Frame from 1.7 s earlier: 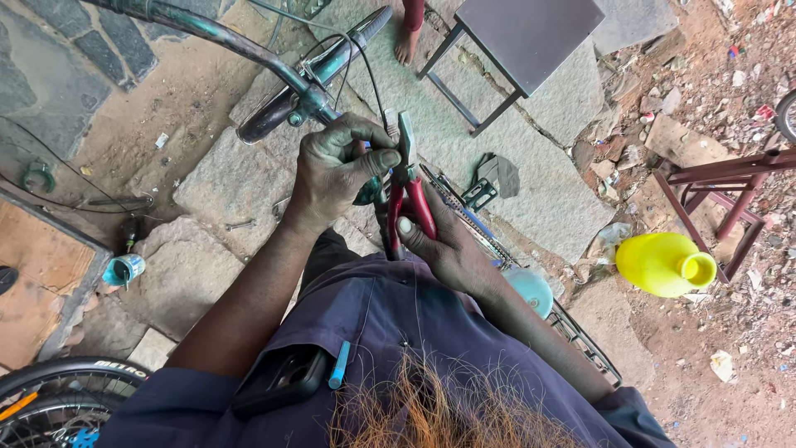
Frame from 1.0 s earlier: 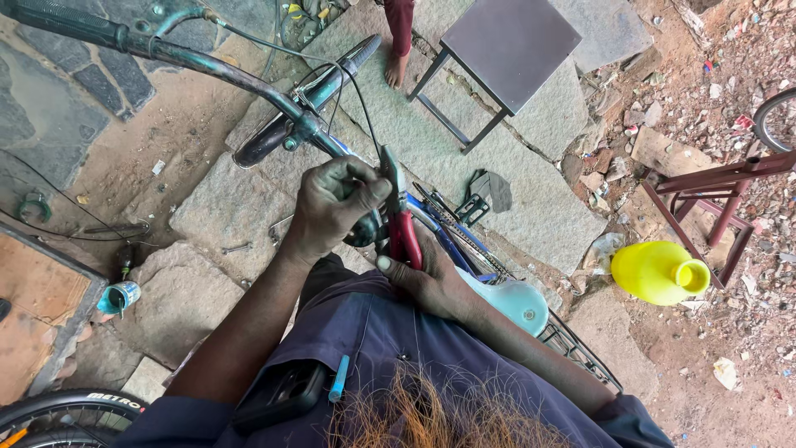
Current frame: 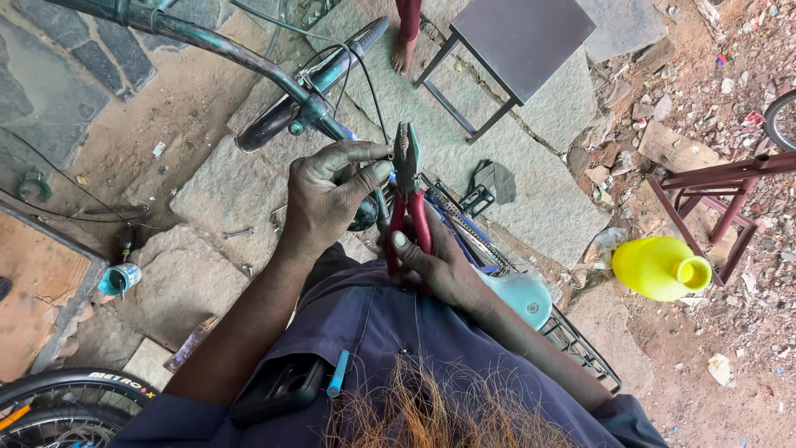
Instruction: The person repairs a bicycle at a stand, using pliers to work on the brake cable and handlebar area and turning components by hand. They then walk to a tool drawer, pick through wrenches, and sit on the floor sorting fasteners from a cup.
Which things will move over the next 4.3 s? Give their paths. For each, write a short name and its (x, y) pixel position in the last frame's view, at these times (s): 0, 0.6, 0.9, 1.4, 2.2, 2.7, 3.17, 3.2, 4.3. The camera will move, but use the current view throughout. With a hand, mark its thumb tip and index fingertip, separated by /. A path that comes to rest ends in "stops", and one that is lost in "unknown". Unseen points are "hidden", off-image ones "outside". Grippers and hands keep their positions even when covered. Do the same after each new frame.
red-handled pliers: (407, 193) (396, 196) (396, 198) (399, 200) (407, 207) (395, 207) (393, 203) stops
small metal bell cap: (350, 172) (347, 173) (348, 178) (364, 171) (362, 184) (354, 184) stops
left hand: (386, 166)/(387, 146) (385, 173)/(381, 159) (386, 177)/(382, 162) (388, 178)/(372, 140) (402, 181)/(396, 149) (380, 180)/(373, 139) (375, 181)/(369, 159) stops
right hand: (398, 238)/(400, 201) (394, 247)/(384, 205) (392, 248)/(383, 211) (390, 252)/(388, 216) (394, 271)/(384, 255) (378, 264)/(374, 253) (383, 254)/(372, 252) stops

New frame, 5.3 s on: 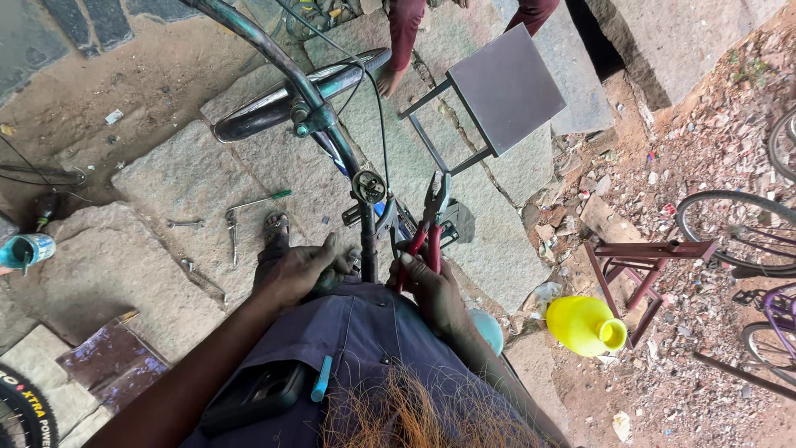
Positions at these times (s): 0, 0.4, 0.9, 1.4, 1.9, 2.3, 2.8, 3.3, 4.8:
red-handled pliers: (429, 227) (426, 227) (393, 228) (452, 203) (503, 124) outside outside outside (268, 190)
blue bicycle with light-blue saddle: (373, 212) (370, 205) (357, 201) (361, 203) (381, 180) (346, 183) (271, 199) (168, 225) (79, 248)
small metal bell cap: (326, 279) (260, 186) hidden hidden hidden (14, 242) hidden hidden (137, 355)
left hand: (339, 241)/(347, 272) (277, 183)/(276, 147) (119, 20)/outside (117, 89)/(64, 17) (118, 142)/(63, 76) (117, 254)/(77, 204) (143, 314)/(115, 293) (166, 338)/(150, 317) (119, 354)/(143, 331)
right hand: (409, 255)/(401, 246) (408, 257)/(400, 252) (378, 267)/(375, 250) (422, 224)/(442, 208) (467, 133)/(488, 122) (439, 39)/(469, 26) (363, 34)/(389, 0) (303, 23)/outside (264, 241)/(264, 224)

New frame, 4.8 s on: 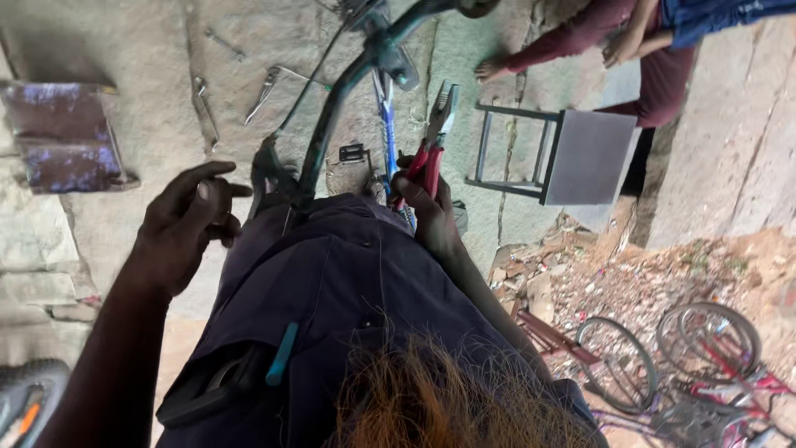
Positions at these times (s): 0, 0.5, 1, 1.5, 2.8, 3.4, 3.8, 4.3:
red-handled pliers: (433, 139) (412, 113) (467, 112) (435, 139) (412, 190) (420, 228) (433, 239) (396, 223)
blue bicycle with light-blue saddle: (388, 137) (388, 137) (388, 137) (388, 137) (386, 130) (395, 173) (382, 114) (382, 114)
small metal bell cap: (214, 199) (191, 187) (165, 167) (209, 165) hidden hidden (216, 263) (98, 358)
left hand: (207, 191)/(224, 176) (178, 163)/(206, 151) (140, 146)/(178, 124) (207, 143)/(237, 130) (257, 202)/(255, 194) (327, 225)/(320, 215) (252, 273)/(242, 241) (155, 349)/(121, 351)
right hand: (399, 181)/(398, 161) (379, 159)/(380, 133) (413, 158)/(417, 150) (399, 172)/(401, 164) (375, 217)/(380, 205) (387, 249)/(387, 238) (403, 261)/(400, 254) (352, 248)/(347, 233)

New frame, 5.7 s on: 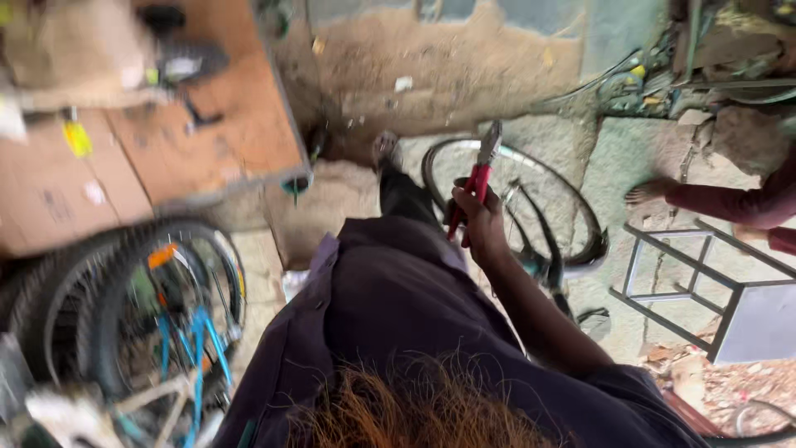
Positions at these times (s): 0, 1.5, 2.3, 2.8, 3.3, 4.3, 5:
red-handled pliers: (480, 172) outside hidden hidden hidden hidden hidden
left hand: (297, 332)/(272, 325) outside unknown
right hand: (462, 190)/(457, 185) outside unknown

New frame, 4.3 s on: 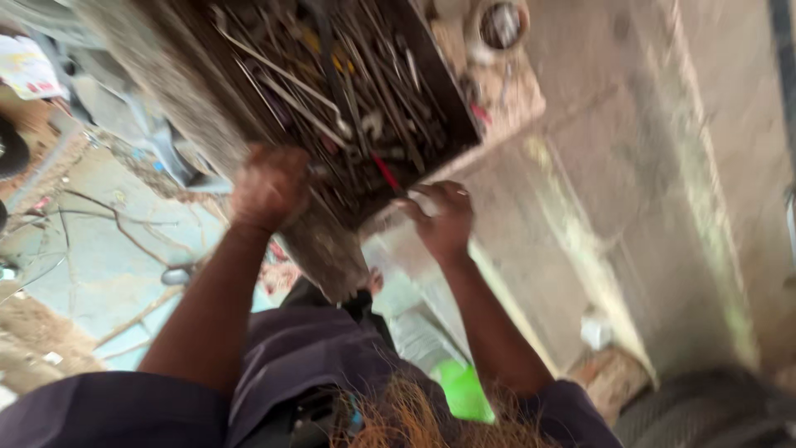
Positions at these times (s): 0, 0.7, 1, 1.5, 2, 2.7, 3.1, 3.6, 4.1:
left hand: (315, 173)/(305, 164) (320, 170)/(315, 164) (320, 173)/(317, 165) (309, 185)/(311, 168) (315, 189)/(312, 173) (230, 17)/(205, 31) (217, 5)/(196, 13) (234, 13)/(205, 17) (232, 17)/(208, 32)
right hand: (407, 197)/(416, 187) (460, 85)/(480, 100) (462, 92)/(479, 103) (460, 97)/(474, 106) (461, 102)/(475, 113) (465, 101)/(480, 113) (463, 106)/(480, 121) (470, 108)/(486, 118) (470, 108)/(485, 119)

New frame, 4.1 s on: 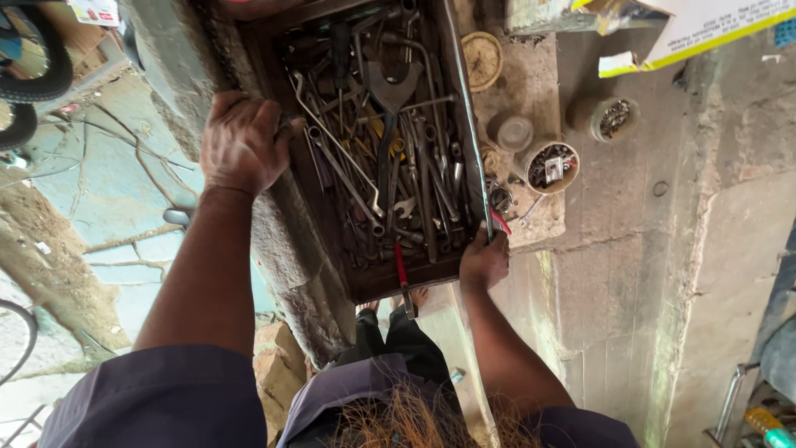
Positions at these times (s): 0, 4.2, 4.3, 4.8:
left hand: (299, 120)/(275, 126) (483, 256)/(479, 245) (502, 252)/(496, 242) (511, 208)/(500, 199)

